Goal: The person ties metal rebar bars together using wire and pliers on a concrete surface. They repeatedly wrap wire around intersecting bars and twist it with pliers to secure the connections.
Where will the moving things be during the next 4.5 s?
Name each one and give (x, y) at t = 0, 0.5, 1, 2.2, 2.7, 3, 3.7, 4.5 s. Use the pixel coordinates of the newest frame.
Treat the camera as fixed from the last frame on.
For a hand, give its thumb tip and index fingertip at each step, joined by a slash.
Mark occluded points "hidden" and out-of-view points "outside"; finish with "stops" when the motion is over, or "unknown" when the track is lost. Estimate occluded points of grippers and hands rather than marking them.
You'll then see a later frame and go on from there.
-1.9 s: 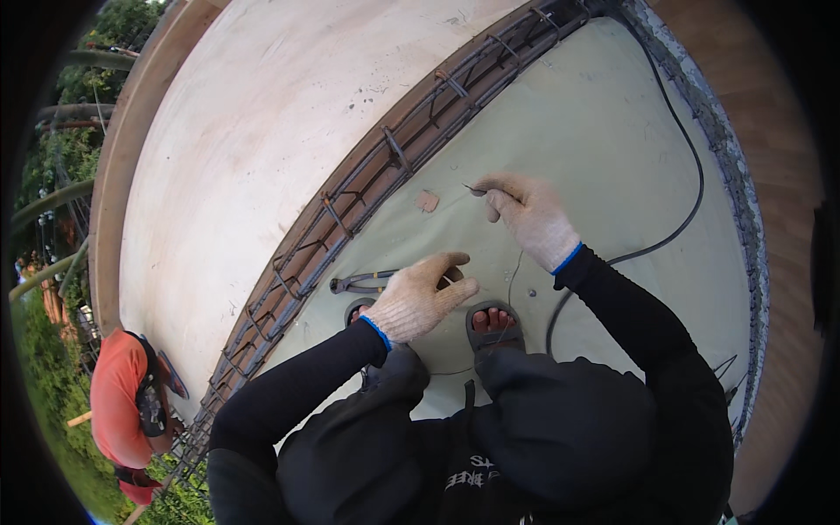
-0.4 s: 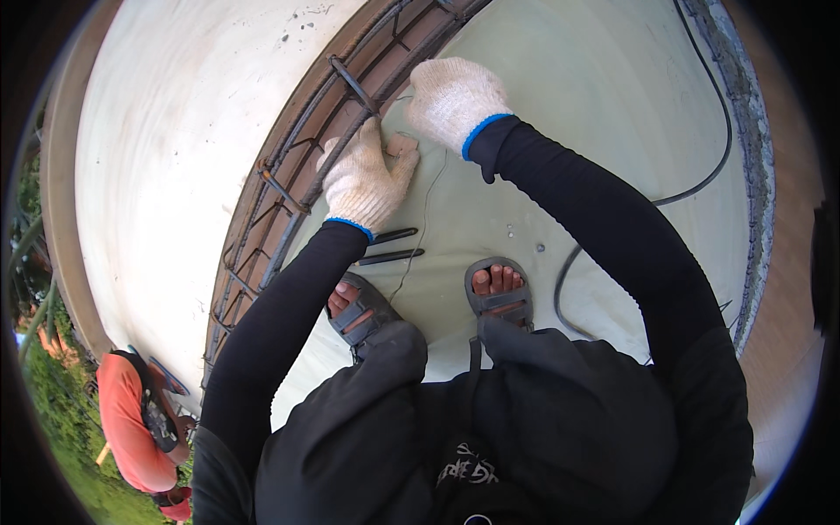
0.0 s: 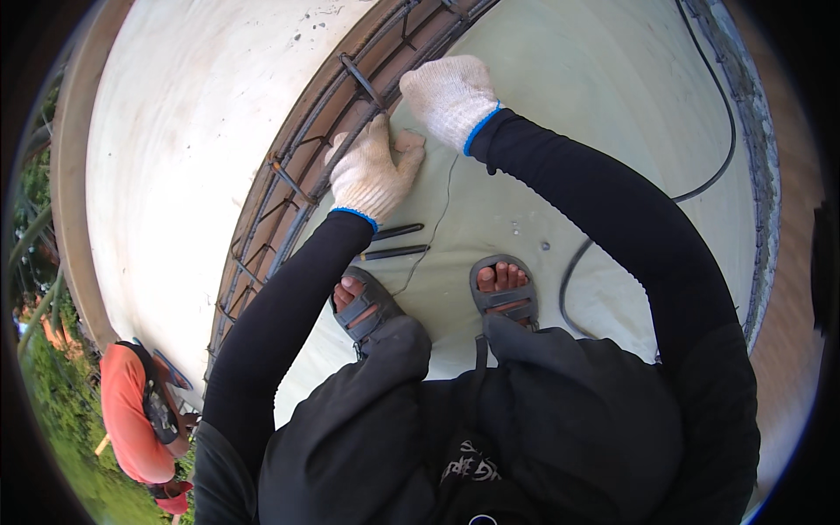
thin metal tie wire: (448, 197) (408, 197) (403, 185) (420, 180) (419, 188) (402, 184) (406, 190) (384, 217)
left hand: (418, 149)/(381, 119) (373, 132)/(345, 112) (357, 108)/(352, 117) (363, 133)/(342, 138) (354, 123)/(350, 136) (344, 120)/(343, 128) (373, 126)/(367, 131) (399, 159)/(409, 163)
right hand: (421, 107)/(425, 102) (400, 124)/(406, 114) (398, 131)/(408, 112) (401, 112)/(409, 110) (398, 121)/(405, 111) (400, 129)/(412, 113) (399, 136)/(400, 130) (398, 135)/(410, 125)

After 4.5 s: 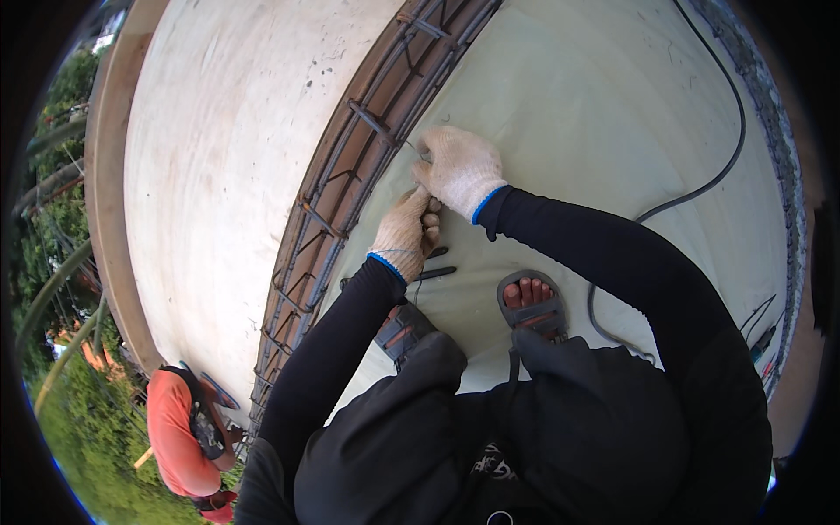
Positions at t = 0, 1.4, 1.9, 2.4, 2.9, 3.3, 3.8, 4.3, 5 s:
thin metal tie wire: (412, 243) (379, 246) (379, 246) (398, 250) (397, 241) (401, 234) (406, 227) (404, 164) (446, 231)
left hand: (420, 188)/(431, 191) (387, 191)/(394, 190) (379, 191)/(391, 191) (388, 190)/(401, 192) (401, 183)/(409, 184) (390, 170)/(402, 167) (401, 154)/(409, 148) (433, 176)/(435, 161) (407, 161)/(419, 168)
right hand: (416, 166)/(427, 154) (410, 159)/(420, 159) (423, 170)/(432, 156) (416, 157)/(422, 150) (421, 151)/(428, 146) (426, 161)/(424, 143) (423, 153)/(425, 149) (423, 158)/(424, 163) (415, 149)/(420, 158)

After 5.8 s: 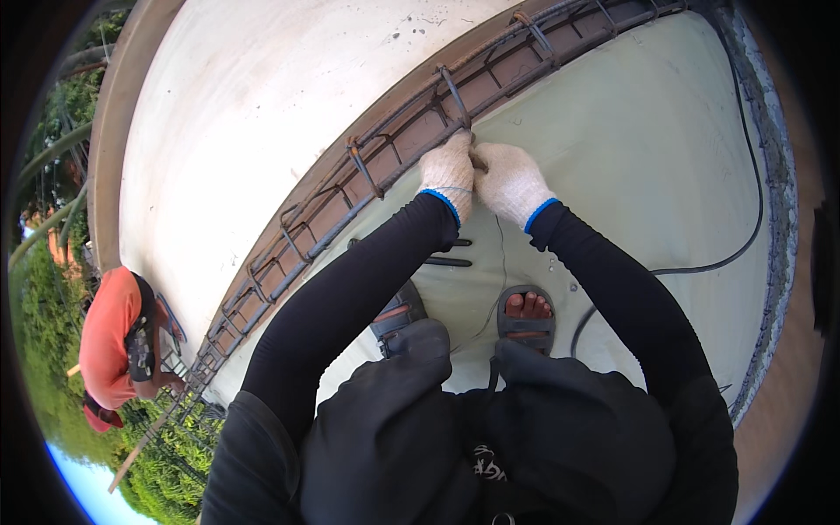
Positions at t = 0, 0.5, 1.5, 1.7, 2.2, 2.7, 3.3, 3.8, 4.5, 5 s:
black-handled end-cutting pliers: (446, 255) (446, 255) (446, 255) (401, 253) (386, 250) (347, 245) (499, 226) (471, 201) (445, 190) (446, 192)
thin metal tie wire: (501, 239) (482, 281) (482, 281) (482, 281) (484, 247) (470, 215) (480, 287) (491, 278) (446, 331) (406, 364)
left hand: (461, 135)/(468, 143) (388, 238)/(370, 225) (379, 236)/(367, 214) (383, 276)/(379, 263) (430, 359)/(427, 359) (378, 354)/(373, 357) (381, 433)/(366, 421) (362, 434)/(360, 430) (364, 431)/(356, 427) (376, 417)/(365, 419)
right hand: (474, 169)/(474, 166) (425, 211)/(414, 188) (409, 179)/(400, 165) (426, 246)/(424, 239) (409, 263)/(411, 253) (373, 272)/(348, 268) (503, 240)/(471, 213) (455, 220)/(433, 185) (421, 200)/(420, 175) (429, 190)/(428, 180)

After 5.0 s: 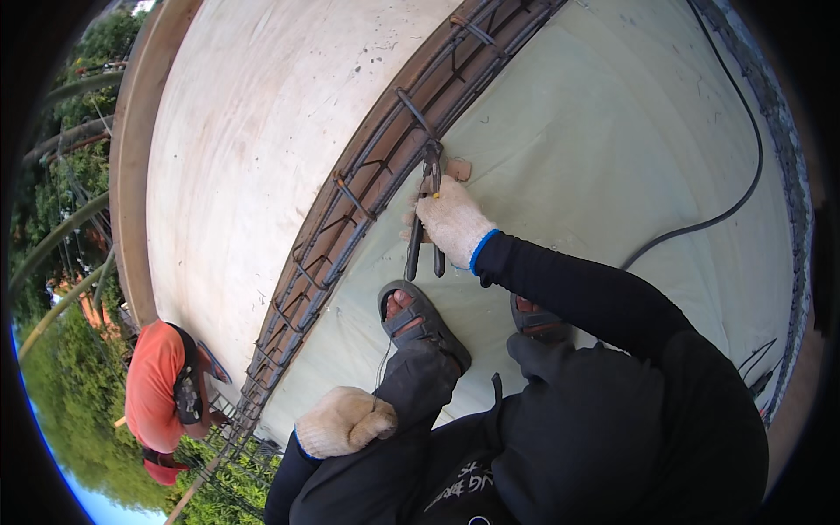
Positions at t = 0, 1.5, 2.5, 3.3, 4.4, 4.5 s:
black-handled end-cutting pliers: (428, 205) (455, 208) (455, 207) (464, 189) (469, 198) (470, 200)
thin metal tie wire: (383, 361) (436, 218) (462, 213) (494, 220) (470, 227) (470, 222)
left hand: (392, 422)/(387, 427) (475, 167)/(486, 181) (471, 159)/(491, 169) (506, 164)/(518, 178) (488, 165)/(501, 181) (490, 165)/(504, 179)
right hand: (421, 206)/(418, 197) (469, 205)/(452, 219) (487, 226)/(462, 225) (491, 219)/(496, 233) (495, 232)/(498, 232) (504, 226)/(499, 230)

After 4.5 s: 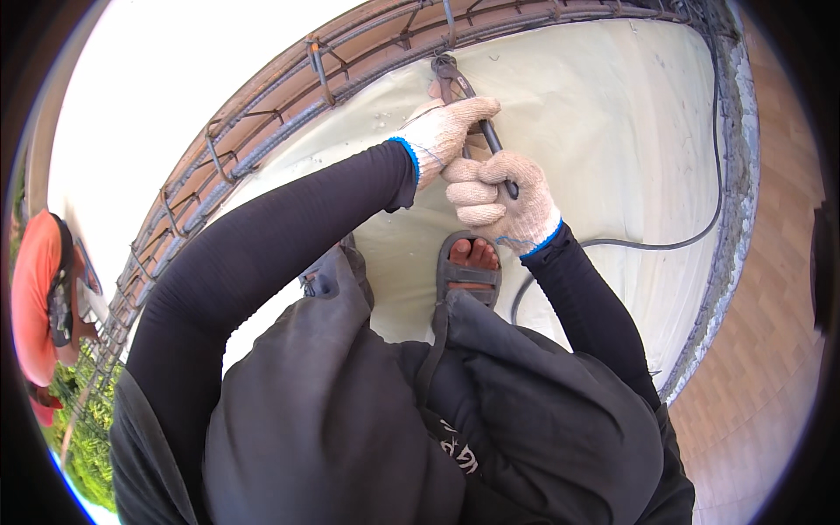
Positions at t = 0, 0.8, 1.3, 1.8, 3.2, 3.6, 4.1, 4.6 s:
black-handled end-cutting pliers: (470, 118) (451, 121) (458, 117) (449, 110) (466, 141) (459, 112) (465, 137) (446, 132)
thin metal tie wire: (427, 152) (390, 118) (344, 144) (351, 163) (533, 140) (552, 98) (441, 119) (398, 140)
left hand: (493, 98)/(493, 120) (474, 92)/(472, 125) (418, 79)/(419, 104) (455, 132)/(450, 142) (477, 117)/(477, 121) (477, 78)/(479, 118) (472, 83)/(467, 94) (458, 86)/(467, 111)
right hand: (489, 163)/(478, 165) (461, 198)/(455, 174) (457, 176)/(443, 147) (434, 149)/(428, 143) (467, 154)/(462, 169) (466, 151)/(457, 157) (463, 199)/(476, 211) (452, 148)/(458, 174)

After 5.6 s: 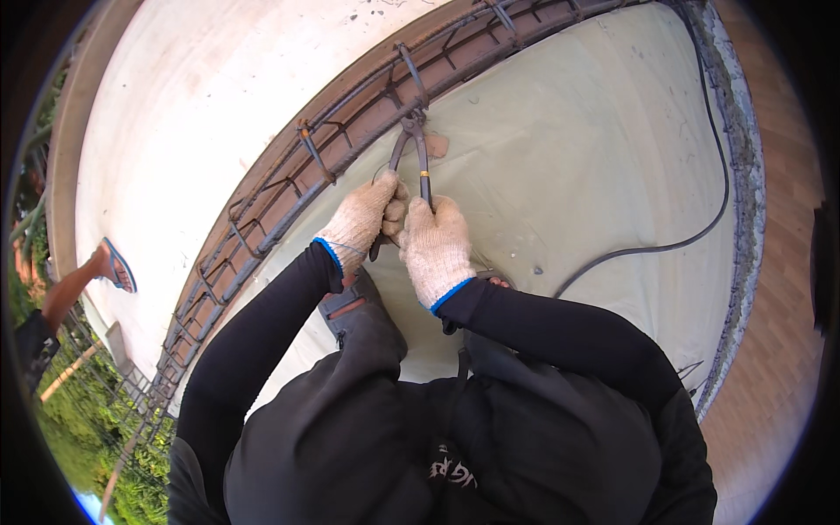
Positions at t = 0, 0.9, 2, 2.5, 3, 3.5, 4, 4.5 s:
black-handled end-cutting pliers: (409, 171) (425, 174) (420, 184) (433, 184) (432, 171) (455, 155) (462, 148) (427, 176)
thin metal tie wire: (377, 177) (384, 265) (397, 213) (408, 226) (394, 236) (418, 195) (427, 247) (537, 210)
left hand: (391, 176)/(405, 200) (417, 150)/(436, 173) (448, 148)/(444, 170) (460, 151)/(449, 183) (454, 141)/(451, 162) (454, 117)/(460, 132) (475, 185)/(482, 169) (445, 135)/(448, 152)
right hand: (413, 197)/(410, 205) (400, 189)/(401, 203) (390, 227)/(400, 218) (418, 228)/(421, 218) (409, 228)/(408, 216) (452, 169)/(435, 169) (495, 213)/(496, 208) (424, 219)/(414, 214)

